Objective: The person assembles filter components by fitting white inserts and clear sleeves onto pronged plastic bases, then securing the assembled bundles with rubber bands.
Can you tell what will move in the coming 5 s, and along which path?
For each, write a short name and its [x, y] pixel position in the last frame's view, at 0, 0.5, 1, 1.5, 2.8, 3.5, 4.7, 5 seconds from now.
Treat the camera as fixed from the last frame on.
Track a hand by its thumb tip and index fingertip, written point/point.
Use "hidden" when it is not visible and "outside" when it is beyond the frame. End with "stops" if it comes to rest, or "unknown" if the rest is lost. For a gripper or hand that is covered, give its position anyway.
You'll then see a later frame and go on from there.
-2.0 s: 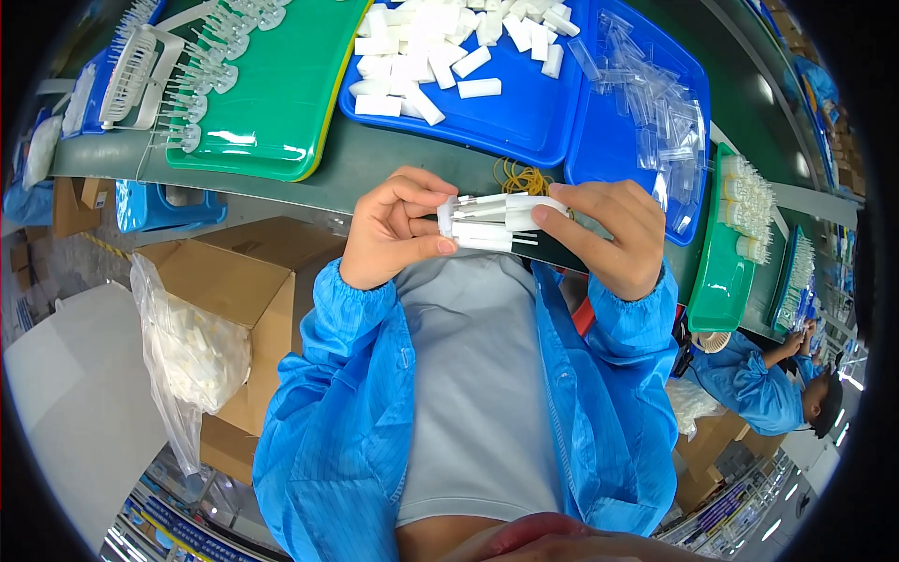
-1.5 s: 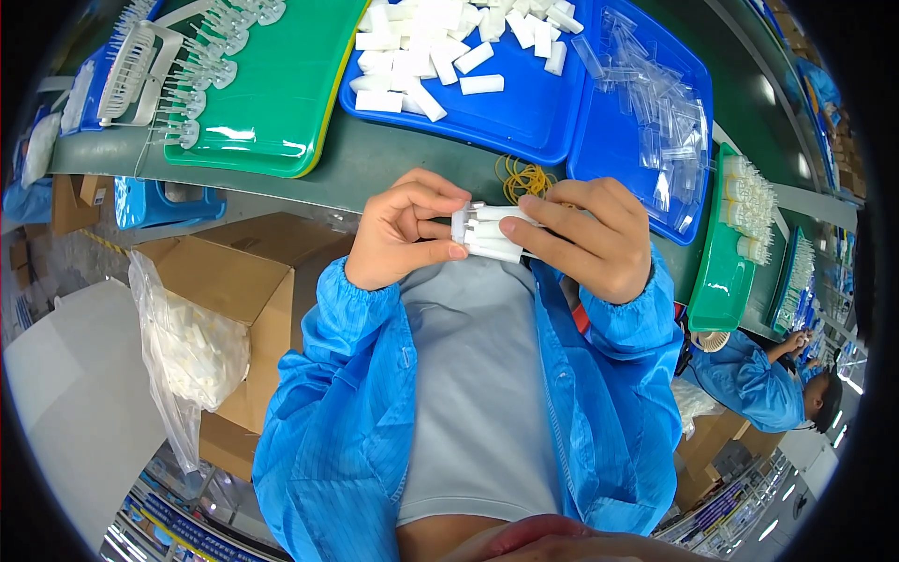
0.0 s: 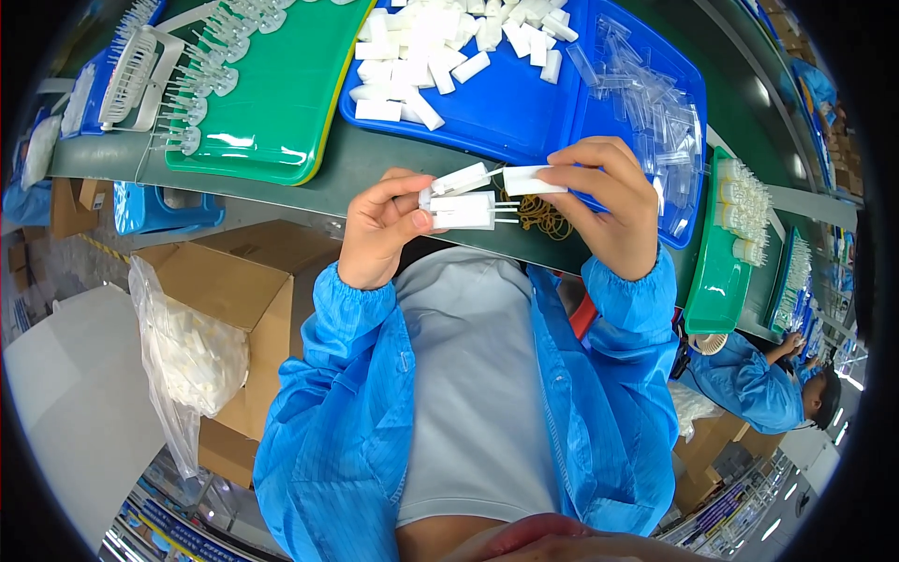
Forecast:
bunch of pronged plastic bases with white inserts: [458, 201] [464, 216] [483, 236] [455, 213] [468, 229] stops
white filter insert: [534, 180] [516, 207] [486, 225] hidden hidden hidden hidden hidden
clear plastic sleeve: hidden hidden hidden hidden [494, 221] [526, 216] [512, 226] [514, 229]
left hand: [428, 215]/[431, 179] [434, 230]/[437, 192] [456, 251]/[464, 208] [423, 222]/[446, 180] [465, 244]/[461, 202] [470, 248]/[466, 211] stops
right hand: [549, 197]/[550, 175] [546, 227]/[531, 204] [515, 239]/[501, 218] [606, 139]/[610, 122] [490, 245]/[499, 202] [524, 223]/[544, 191] [520, 247]/[522, 211] [515, 251]/[522, 218]

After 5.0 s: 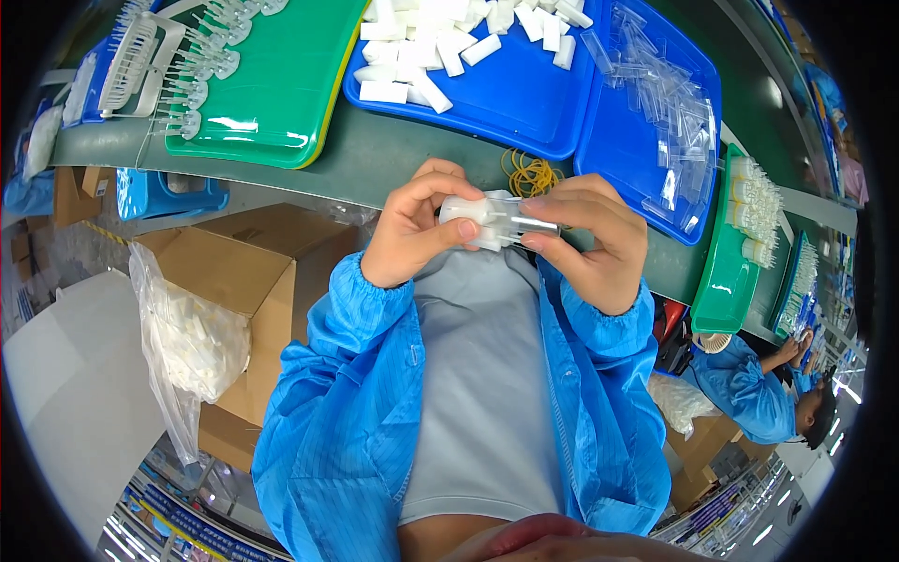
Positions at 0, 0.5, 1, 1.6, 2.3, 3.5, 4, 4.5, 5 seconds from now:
bunch of pronged plastic bases with white inserts: [475, 221] [473, 228] [467, 209] [465, 231] [480, 197] [483, 213] [479, 208] [478, 213] [475, 219]
clear plastic sleeve: [523, 218] [526, 228] [538, 209] [479, 214] hidden hidden hidden hidden hidden
clear plastic sleeve: hidden hidden hidden hidden hidden [542, 196] [522, 202] [528, 209] [527, 214]
left hand: [475, 230]/[478, 196] [481, 235]/[482, 213] [430, 201]/[447, 160] [415, 196]/[454, 182] [445, 219]/[457, 162] [460, 232]/[476, 187] [476, 231]/[474, 193] [477, 233]/[478, 196] [482, 237]/[481, 204]
right hand: [523, 241]/[532, 207] [519, 252]/[534, 227] [545, 231]/[543, 201] [496, 239]/[490, 202] [646, 156]/[653, 117] [521, 220]/[551, 162] [509, 225]/[534, 168] [514, 229]/[536, 182] [520, 242]/[529, 207]

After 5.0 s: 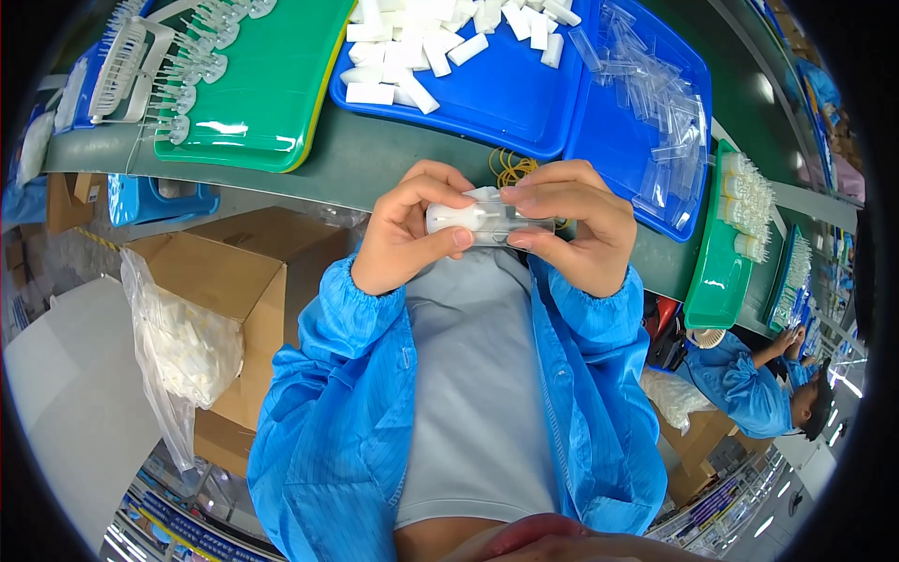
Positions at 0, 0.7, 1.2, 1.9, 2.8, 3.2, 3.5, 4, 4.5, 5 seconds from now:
bunch of pronged plastic bases with white inserts: [464, 219] [446, 210] [453, 222] [447, 195] [477, 204] [477, 215] [473, 214] [471, 215] [469, 225] [465, 227]
clear plastic sleeve: [515, 214] [501, 211] [463, 212] hidden hidden hidden hidden hidden hidden hidden
clear plastic sleeve: hidden hidden hidden hidden [580, 185] [526, 204] [510, 208] [522, 212] [520, 222] [517, 220]
left hand: [470, 238]/[469, 204] [456, 223]/[460, 179] [407, 191]/[452, 178] [410, 203]/[429, 167] [444, 223]/[462, 174] [462, 233]/[475, 191] [479, 236]/[482, 197] [472, 236]/[475, 199] [477, 229]/[477, 211] [471, 236]/[472, 211]
right hand: [509, 242]/[518, 206] [515, 235]/[506, 202] [490, 235]/[481, 204] [593, 170]/[582, 136] [574, 204]/[574, 179] [521, 220]/[523, 169] [500, 231]/[510, 181] [521, 235]/[539, 196] [517, 251]/[543, 217] [515, 252]/[536, 213]

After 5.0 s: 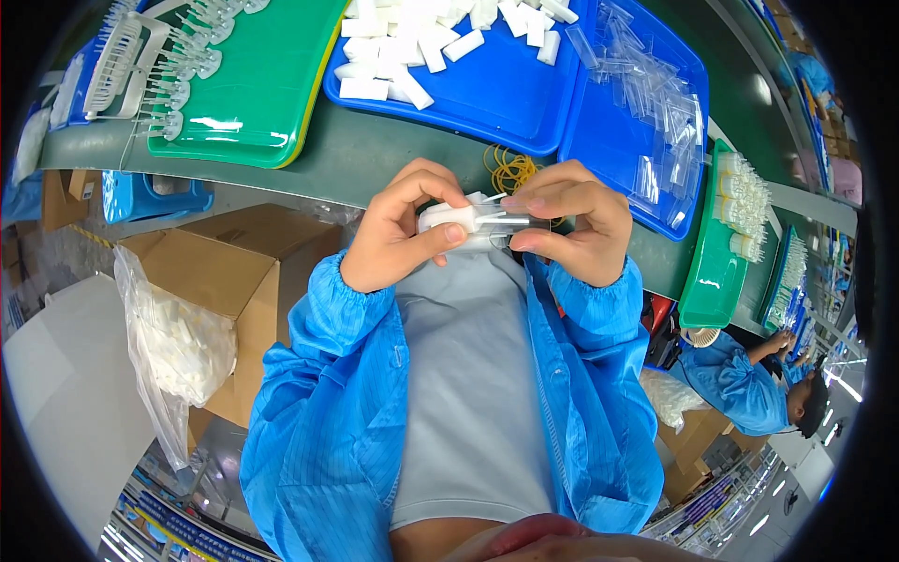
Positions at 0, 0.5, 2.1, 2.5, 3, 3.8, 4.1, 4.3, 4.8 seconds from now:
bunch of pronged plastic bases with white inserts: [458, 223] [458, 225] [450, 223] [460, 245] [465, 244] [480, 225] [479, 229] [480, 228] [470, 210]
clear plastic sleeve: [511, 216] [515, 217] [466, 212] [480, 228] [478, 227] hidden hidden hidden hidden
left hand: [464, 233]/[465, 208] [462, 226]/[467, 205] [398, 190]/[443, 178] [439, 247]/[464, 218] [428, 213]/[470, 210] [455, 241]/[474, 185] [457, 244]/[477, 189] [459, 238]/[478, 190] [455, 228]/[466, 180]
right hand: [509, 249]/[530, 210] [519, 247]/[532, 207] [502, 232]/[505, 205] [496, 242]/[492, 207] [500, 251]/[494, 217] [492, 257]/[490, 219] [482, 261]/[478, 218] [482, 262]/[475, 222] [478, 259]/[468, 208]

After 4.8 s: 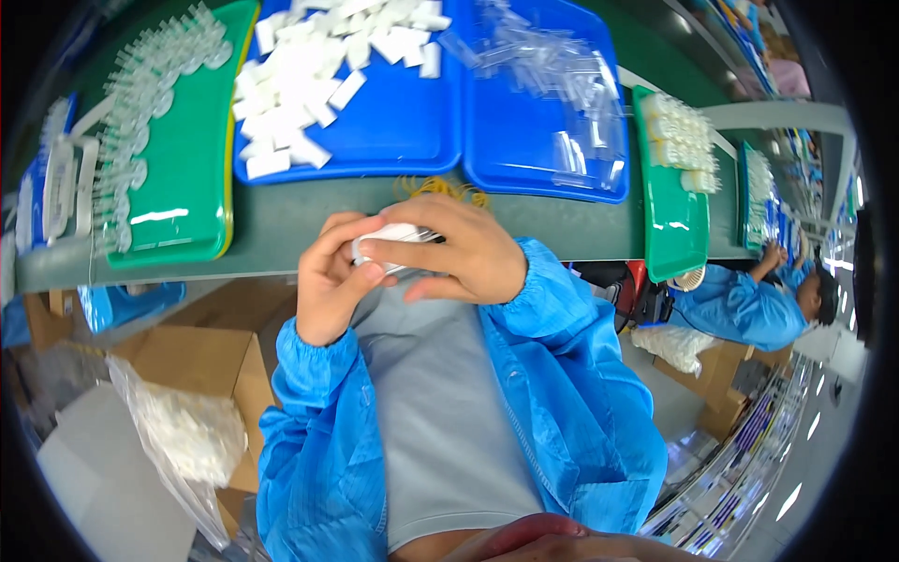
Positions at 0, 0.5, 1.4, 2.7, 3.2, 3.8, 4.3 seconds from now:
bunch of pronged plastic bases with white inserts: [388, 247] [390, 236] [393, 241] [387, 249] [382, 258] [372, 256] [373, 274]
clear plastic sleeve: [566, 152] [562, 147] [411, 230] [427, 232] [420, 243] [427, 233] [376, 262]
left hand: [381, 268]/[379, 220] [380, 266]/[371, 220] [393, 268]/[379, 225] [392, 258]/[383, 233] [393, 263]/[383, 244] [319, 253]/[354, 221] [312, 249]/[356, 243]
right hand: [409, 290]/[382, 249] [557, 151]/[563, 128] [431, 235]/[419, 191] [439, 245]/[433, 202] [439, 253]/[432, 218] [448, 249]/[435, 216] [427, 277]/[405, 245]

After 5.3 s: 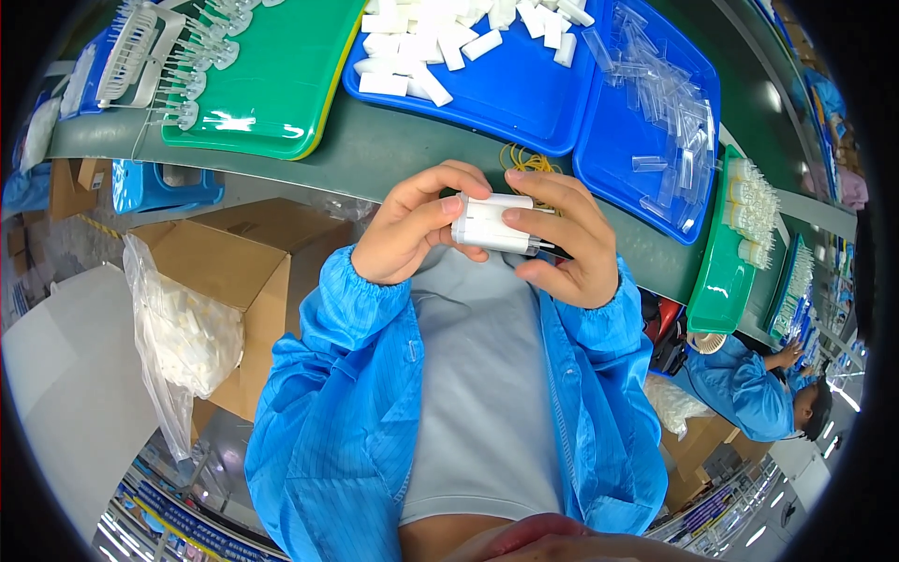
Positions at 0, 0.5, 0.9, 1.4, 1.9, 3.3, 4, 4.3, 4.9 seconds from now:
bunch of pronged plastic bases with white inserts: [493, 223] [487, 210] [491, 210] [492, 211] [495, 208] [490, 214] [482, 214] [485, 216] [478, 201]
clear plastic sleeve: [649, 164] [647, 163] [586, 206] [552, 198] [533, 202] [530, 212] [537, 217] [533, 226] [544, 204]
left hand: [454, 196]/[482, 192] [463, 234]/[473, 177] [474, 238]/[487, 182] [479, 237]/[493, 185] [495, 230]/[501, 189] [489, 218]/[499, 202] [491, 224]/[493, 199] [492, 234]/[493, 210] [435, 194]/[463, 155]
right hand: [518, 278]/[507, 213] [647, 175]/[651, 155] [583, 214]/[583, 179] [548, 219]/[543, 168] [518, 225]/[526, 159] [542, 228]/[545, 209] [540, 238]/[544, 211] [539, 245]/[548, 219] [548, 227]/[558, 190]

